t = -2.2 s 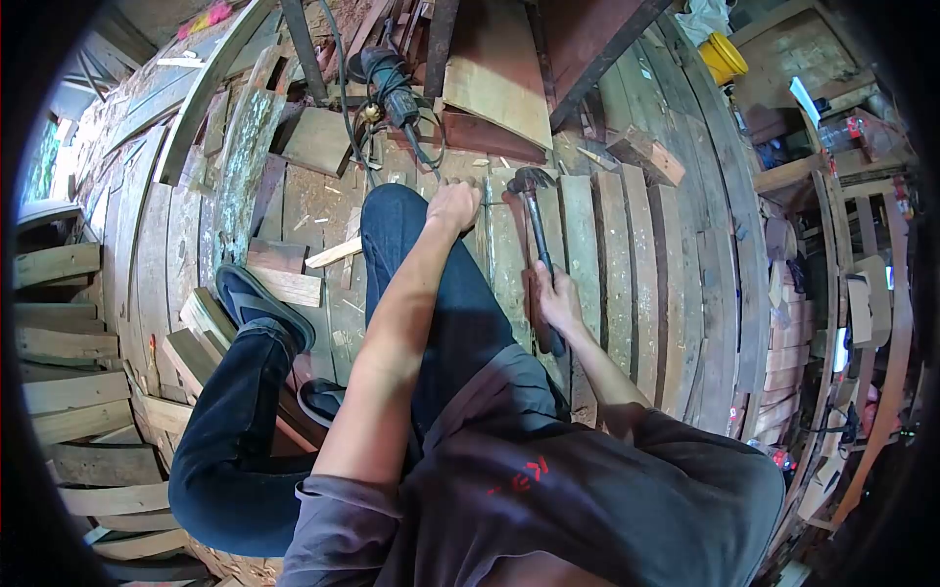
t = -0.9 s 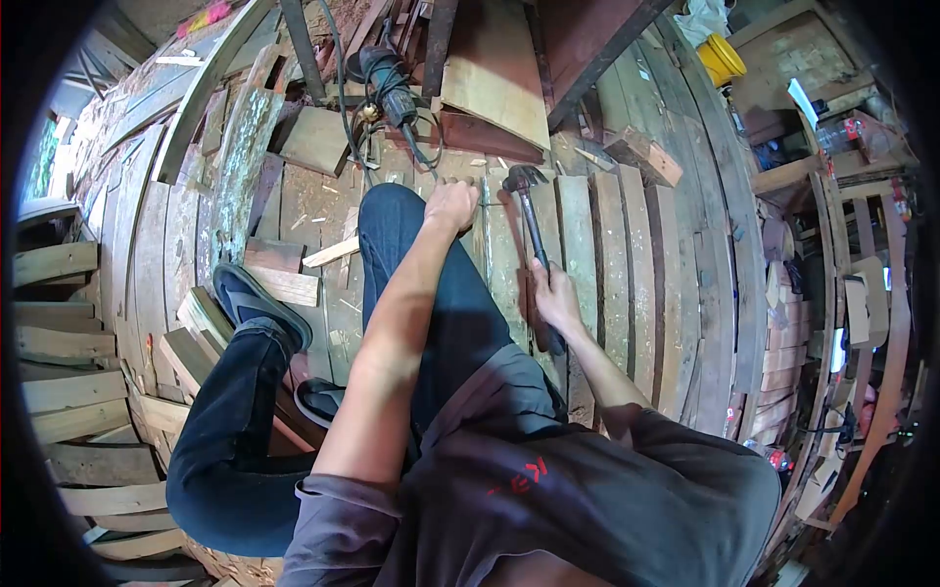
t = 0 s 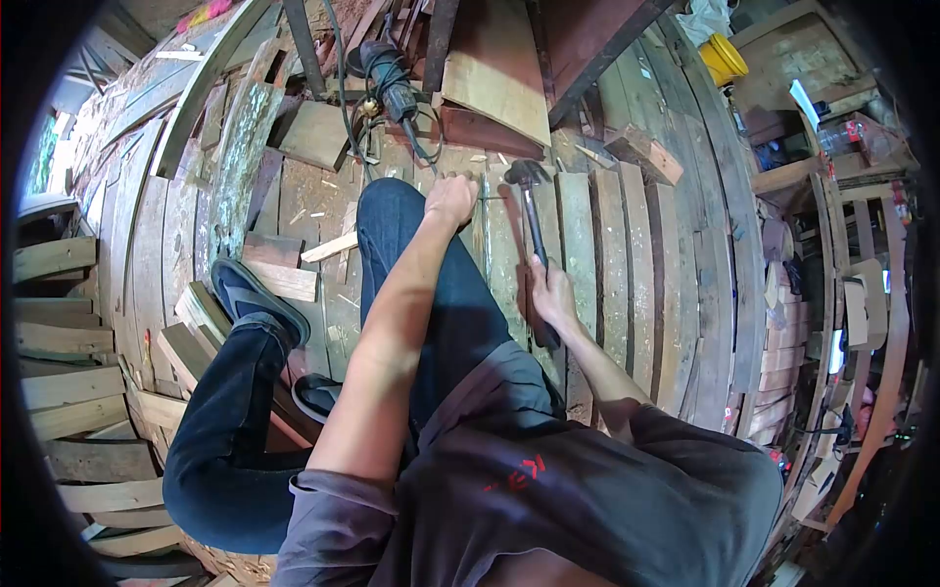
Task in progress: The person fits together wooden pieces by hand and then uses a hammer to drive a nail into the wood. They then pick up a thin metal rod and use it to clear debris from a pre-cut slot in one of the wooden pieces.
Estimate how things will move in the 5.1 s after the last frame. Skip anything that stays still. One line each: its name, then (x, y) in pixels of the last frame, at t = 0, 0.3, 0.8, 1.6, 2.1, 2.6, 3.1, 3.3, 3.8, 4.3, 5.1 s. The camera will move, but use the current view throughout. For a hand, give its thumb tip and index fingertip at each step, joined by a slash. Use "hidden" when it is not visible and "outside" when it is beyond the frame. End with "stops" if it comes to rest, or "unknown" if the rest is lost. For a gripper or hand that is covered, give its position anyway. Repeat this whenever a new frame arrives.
claw hammer with dark handle: (536, 235) (538, 233) (540, 233) (530, 246) (545, 249) (546, 251) (546, 251) (546, 252) (545, 250) (543, 251) (531, 240)
thin nail-like metal rod: (488, 198) (487, 199) (488, 197) (485, 200) (489, 199) (474, 170) (476, 162) (464, 176) (485, 199) stops

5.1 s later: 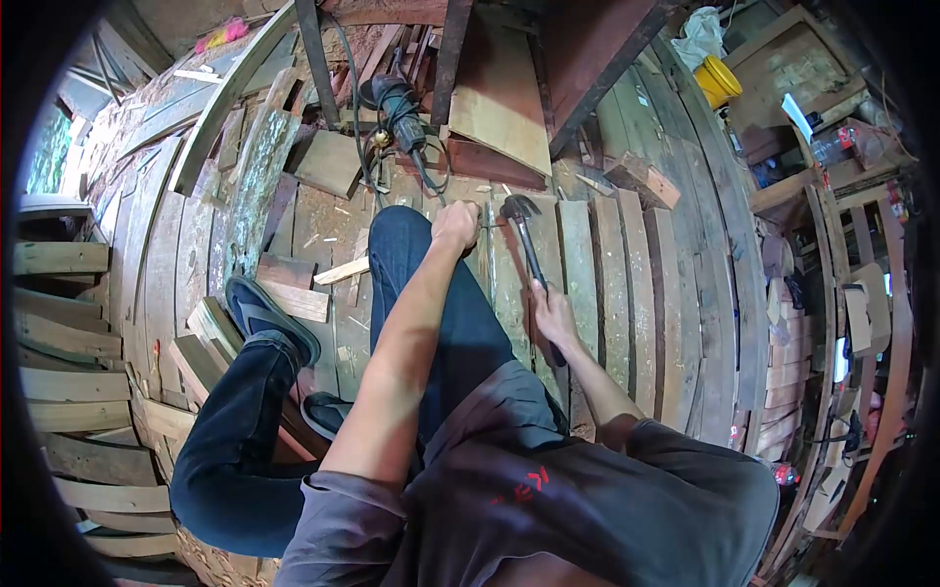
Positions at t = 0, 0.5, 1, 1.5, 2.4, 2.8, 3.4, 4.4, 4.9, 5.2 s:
claw hammer with dark handle: (533, 264) (533, 263) (530, 263) (528, 269) (532, 265) (539, 258) (537, 263) (533, 266) (550, 255) (553, 265)
right hand: (537, 281)/(538, 294) (536, 278)/(538, 294) (532, 281)/(533, 294) (535, 280)/(537, 294) (538, 275)/(540, 294) (540, 272)/(541, 292) (538, 279)/(540, 298) (534, 280)/(536, 297) (551, 267)/(554, 288) (550, 277)/(558, 292)

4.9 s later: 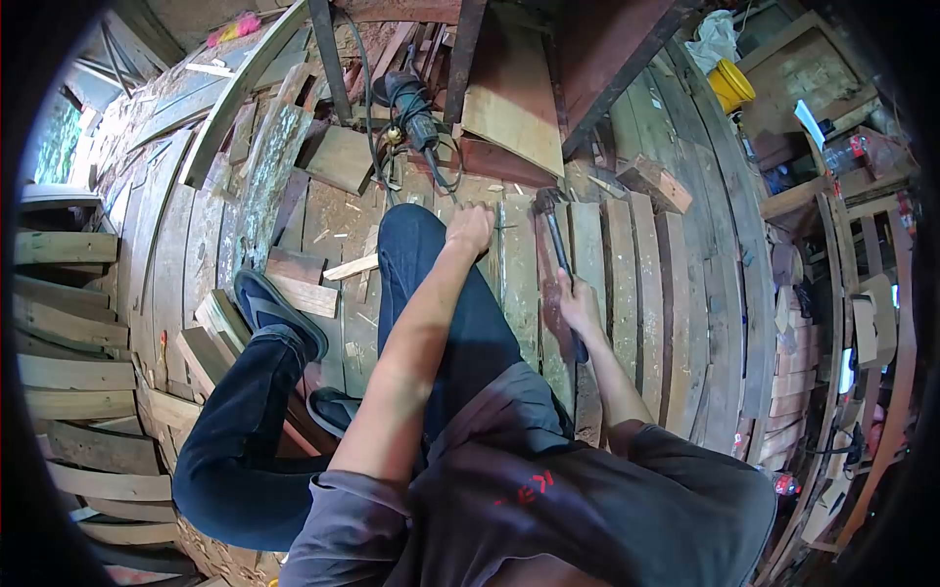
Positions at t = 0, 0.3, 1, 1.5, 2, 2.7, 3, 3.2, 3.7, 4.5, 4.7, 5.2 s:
claw hammer with dark handle: (561, 257) (564, 267) (536, 274) stops
thin nail-like metal rod: (504, 227) (506, 223) (499, 196) (504, 198) (504, 199) (506, 200) (505, 201) (507, 201) (521, 218) (514, 209) (508, 197) (316, 229)
left hand: (485, 222)/(481, 222) (487, 221)/(482, 220) (489, 203)/(493, 197) (492, 212)/(496, 206) (496, 211)/(498, 206) (498, 216)/(500, 211) (499, 217)/(500, 212) (501, 218)/(499, 217) (507, 229)/(503, 225) (500, 212)/(498, 217) (484, 195)/(487, 204) (219, 97)/(217, 110)
right hand: (561, 269)/(564, 290) (560, 279)/(567, 295) (534, 216)/(533, 212) (514, 184)/(511, 188) (512, 185)/(513, 178) (511, 186)/(516, 179) (509, 189)/(513, 184) (512, 190)/(515, 186) (531, 201)/(537, 197) (530, 199)/(531, 214) (525, 185)/(521, 206) (300, 205)/(302, 218)

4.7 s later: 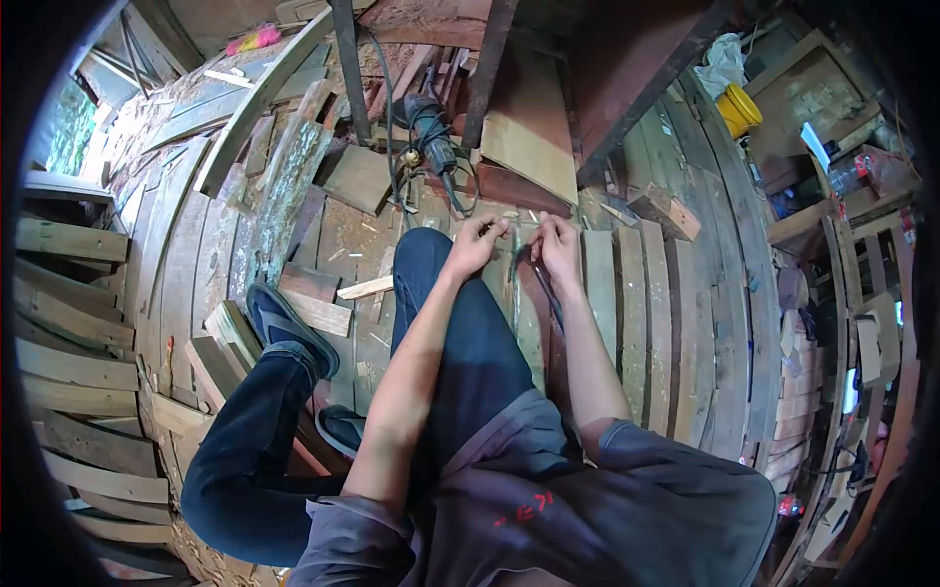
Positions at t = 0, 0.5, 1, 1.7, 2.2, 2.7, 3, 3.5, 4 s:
thin nail-like metal rod: (526, 225) (335, 248) hidden hidden hidden (341, 270) (344, 288) hidden hidden
left hand: (503, 222)/(505, 232) (244, 109)/(241, 121) (147, 573)/(158, 574) outside (227, 574)/(229, 576) (136, 378)/(136, 360) (207, 312)/(200, 308) (250, 315)/(241, 308) (265, 319)/(257, 314)
right hand: (543, 213)/(538, 235) (320, 223)/(321, 236) (314, 277)/(318, 284) (316, 285)/(319, 293) (317, 276)/(321, 283) (327, 250)/(330, 258) (334, 283)/(344, 282) (375, 334)/(375, 327) (388, 351)/(385, 348)

